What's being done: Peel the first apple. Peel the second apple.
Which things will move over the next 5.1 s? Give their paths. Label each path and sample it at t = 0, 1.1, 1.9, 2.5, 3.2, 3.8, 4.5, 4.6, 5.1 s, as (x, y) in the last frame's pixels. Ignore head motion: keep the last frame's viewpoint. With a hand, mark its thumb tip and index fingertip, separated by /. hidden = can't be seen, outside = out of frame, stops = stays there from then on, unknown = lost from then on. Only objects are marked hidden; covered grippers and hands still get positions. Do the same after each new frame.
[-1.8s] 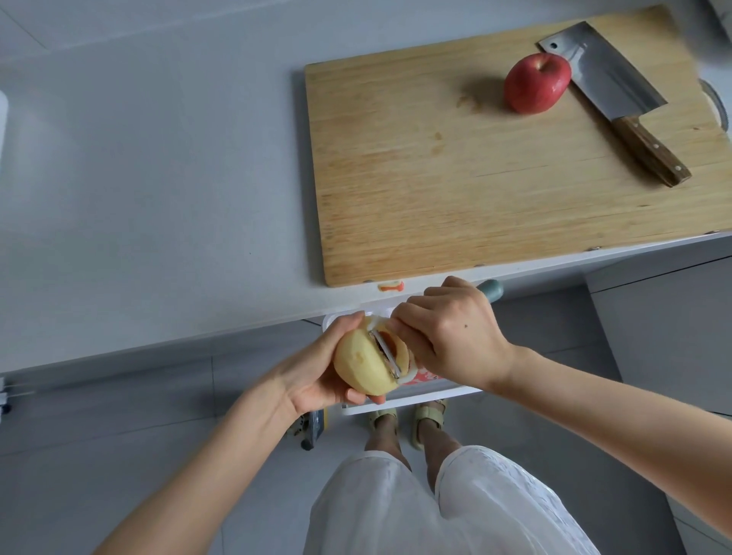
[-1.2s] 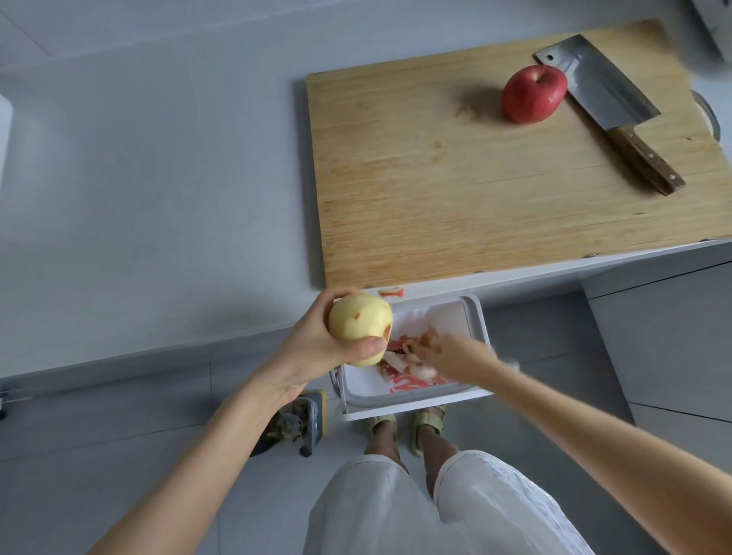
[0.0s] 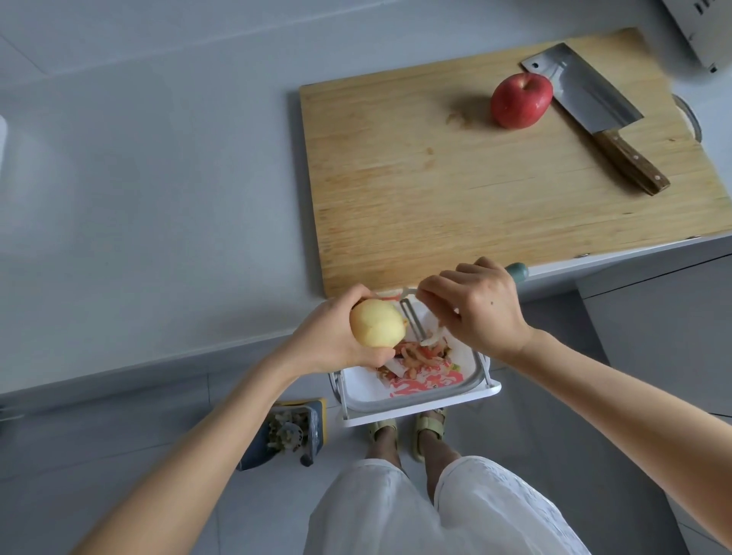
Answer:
peeled yellow apple: (377, 324) (396, 195) (405, 163) (408, 155) stops
red apple: (522, 101) (522, 101) (513, 101) (426, 261) (386, 354) (384, 375) (376, 358) (374, 344) (392, 348)
white peeler with teal handle: (448, 304) (490, 236) (527, 96) (467, 260) (430, 322) (409, 335) (446, 341) (451, 352) (445, 367)
left hand: (395, 356)/(383, 305) (401, 186)/(392, 182) (400, 143)/(376, 142) (429, 222)/(444, 250) (376, 324)/(399, 336) (375, 346)/(400, 356) (368, 329)/(391, 332) (362, 317)/(387, 318) (402, 364)/(391, 317)
right hand: (420, 284)/(430, 295) (485, 197)/(460, 230) (496, 124)/(527, 78) (423, 310)/(422, 222) (401, 311)/(421, 314) (373, 329)/(406, 329) (418, 326)/(443, 344) (424, 333)/(445, 354) (424, 349)/(419, 360)

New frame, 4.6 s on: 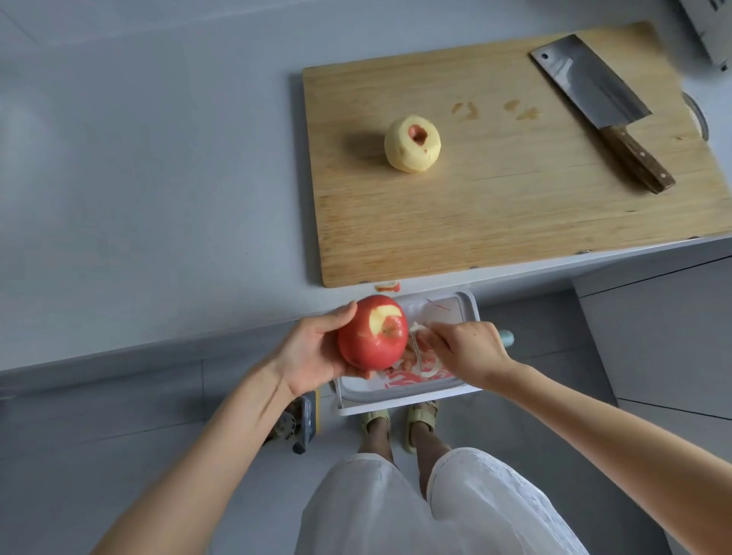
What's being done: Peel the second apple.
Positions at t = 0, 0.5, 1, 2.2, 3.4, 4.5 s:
red apple: (373, 333) (391, 340) (388, 348) (368, 345) (378, 366) (356, 348)
white peeler with teal handle: (448, 344) (442, 359) (426, 332) (445, 349) (449, 334) (440, 340)
left hand: (362, 306)/(387, 307) (400, 354)/(390, 307) (382, 318)/(402, 324) (370, 348)/(373, 312) (385, 348)/(384, 344) (363, 346)/(366, 321)
right hand: (422, 325)/(443, 346) (422, 340)/(416, 351) (404, 302)/(411, 342) (416, 314)/(403, 349) (425, 327)/(416, 288) (411, 330)/(409, 309)

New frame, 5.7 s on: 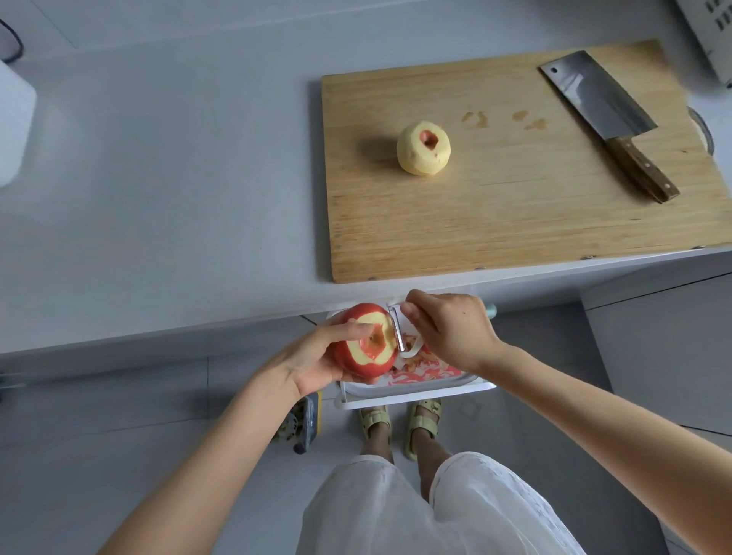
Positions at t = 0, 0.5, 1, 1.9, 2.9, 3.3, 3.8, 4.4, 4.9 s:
red apple: (365, 341) (354, 330) (360, 333) (360, 348) (375, 328) (367, 322) (362, 322) (364, 335) (369, 319)
white peeler with teal handle: (432, 325) (442, 349) (413, 335) (425, 329) (437, 333) (448, 321) (431, 318) (425, 320) (433, 352)
left hand: (380, 340)/(384, 318) (365, 327)/(363, 315) (369, 320)/(374, 325) (373, 335)/(377, 339) (384, 327)/(383, 310) (373, 319)/(373, 314) (370, 319)/(375, 310) (366, 329)/(380, 325) (368, 313)/(379, 306)
right hand: (404, 298)/(420, 315) (417, 323)/(433, 349) (386, 311)/(394, 320) (395, 304)/(398, 311) (410, 302)/(418, 326) (402, 325)/(434, 299) (405, 296)/(422, 317) (400, 292)/(416, 315) (406, 313)/(407, 352)

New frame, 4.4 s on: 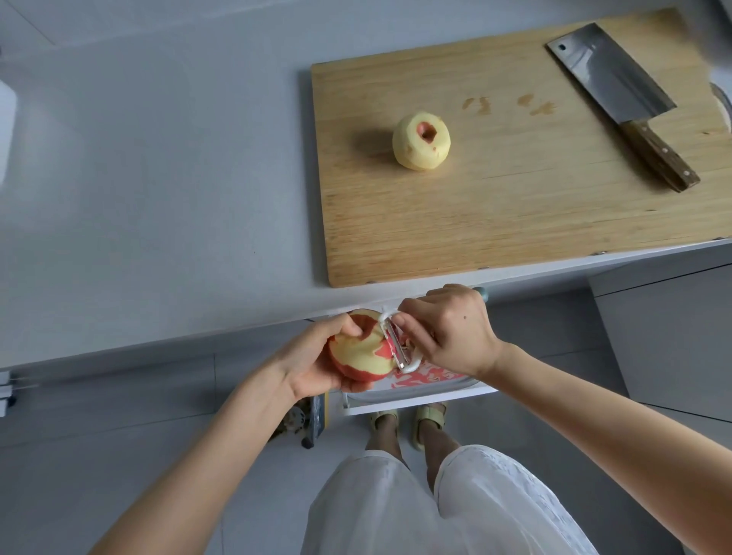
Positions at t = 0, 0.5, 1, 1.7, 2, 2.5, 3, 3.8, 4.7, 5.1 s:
red apple: (363, 346) (367, 330) (356, 332) (358, 345) (365, 334) (361, 327) (362, 337) (370, 335) stops
white peeler with teal handle: (426, 330) (436, 357) (422, 333) (435, 322) (436, 325) (439, 324) (421, 324) (438, 320) (421, 328) (436, 319)
left hand: (364, 340)/(379, 334) (365, 324)/(377, 314) (366, 316)/(370, 316) (372, 340)/(388, 344) (371, 337)/(380, 328) (371, 322)/(376, 321) (376, 324)/(380, 329) (376, 335)/(389, 324) (380, 334)/(376, 334) (370, 334)/(376, 331)
right hand: (398, 302)/(416, 323) (406, 318)/(410, 357) (396, 304)/(408, 325) (407, 303)/(414, 312) (413, 301)/(419, 320) (406, 349)/(413, 313) (391, 303)/(413, 318) (418, 293)/(415, 307) (399, 303)/(414, 319) (410, 294)/(425, 312)

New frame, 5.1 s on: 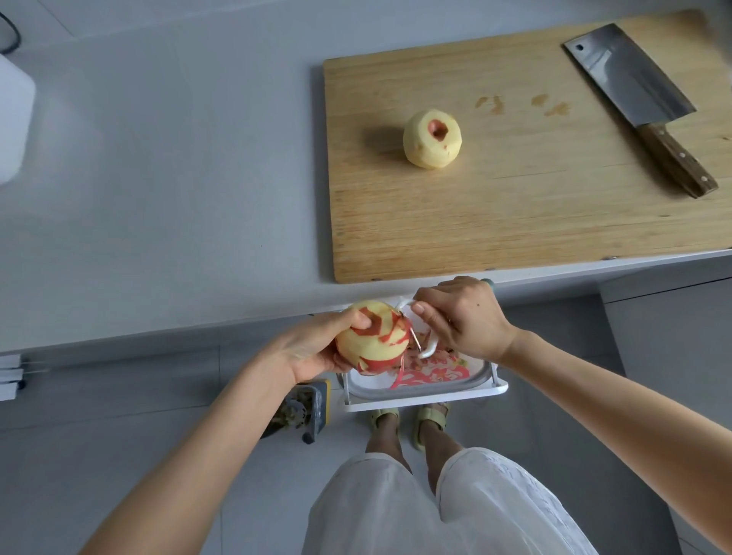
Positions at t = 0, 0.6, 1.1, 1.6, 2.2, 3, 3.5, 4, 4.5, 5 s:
red apple: (373, 338) (372, 323) (372, 332) (370, 351) (370, 327) (383, 330) (373, 312) (372, 314) (371, 326) (365, 337)
white peeler with teal handle: (440, 318) (455, 346) (431, 325) (443, 319) (437, 319) (444, 327) (458, 323) (439, 325) (430, 319) (429, 325)
left hand: (373, 330)/(380, 328) (381, 320)/(360, 313) (378, 324)/(380, 320) (384, 348)/(385, 339) (385, 319)/(383, 318) (378, 325)/(407, 318) (378, 305)/(374, 303) (377, 303)/(381, 308) (375, 309)/(388, 321) (365, 320)/(386, 345)
right hand: (415, 292)/(430, 311) (420, 318)/(430, 338) (398, 306)/(429, 321) (406, 301)/(436, 317) (407, 294)/(428, 313) (416, 298)/(441, 321) (427, 324)/(437, 307) (415, 304)/(422, 312) (406, 297)/(412, 306) (410, 296)/(409, 306)

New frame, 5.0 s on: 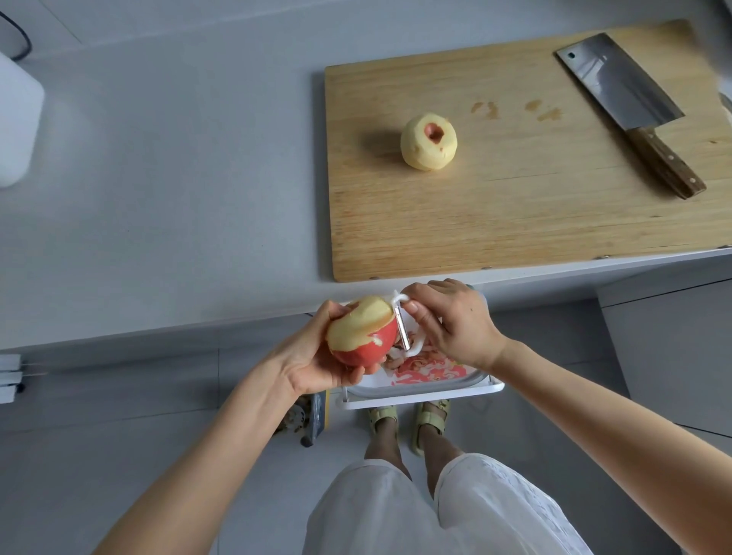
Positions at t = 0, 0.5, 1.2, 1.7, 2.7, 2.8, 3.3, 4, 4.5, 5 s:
red apple: (363, 332) (371, 321) (365, 313) (373, 313) (375, 310) (373, 311) (370, 310) (365, 310) (358, 306) (368, 308)
white peeler with teal handle: (426, 320) (444, 315) (443, 313) (425, 300) (445, 302) (450, 300) (433, 311) (422, 305) (441, 293) (419, 295)
left hand: (363, 315)/(384, 341) (373, 313)/(383, 314) (370, 313)/(367, 299) (377, 300)/(383, 301) (366, 297)/(385, 293) (368, 304)/(383, 296) (368, 295)/(386, 306) (366, 292)/(389, 312) (359, 288)/(384, 318) (369, 285)/(386, 308)
right hand: (407, 291)/(406, 302) (416, 308)/(405, 296) (407, 332)/(417, 305) (400, 287)/(411, 293) (415, 281)/(423, 298) (428, 275)/(428, 290) (393, 330)/(411, 317) (400, 288)/(399, 284) (422, 276)/(423, 279) (401, 281)/(396, 281)

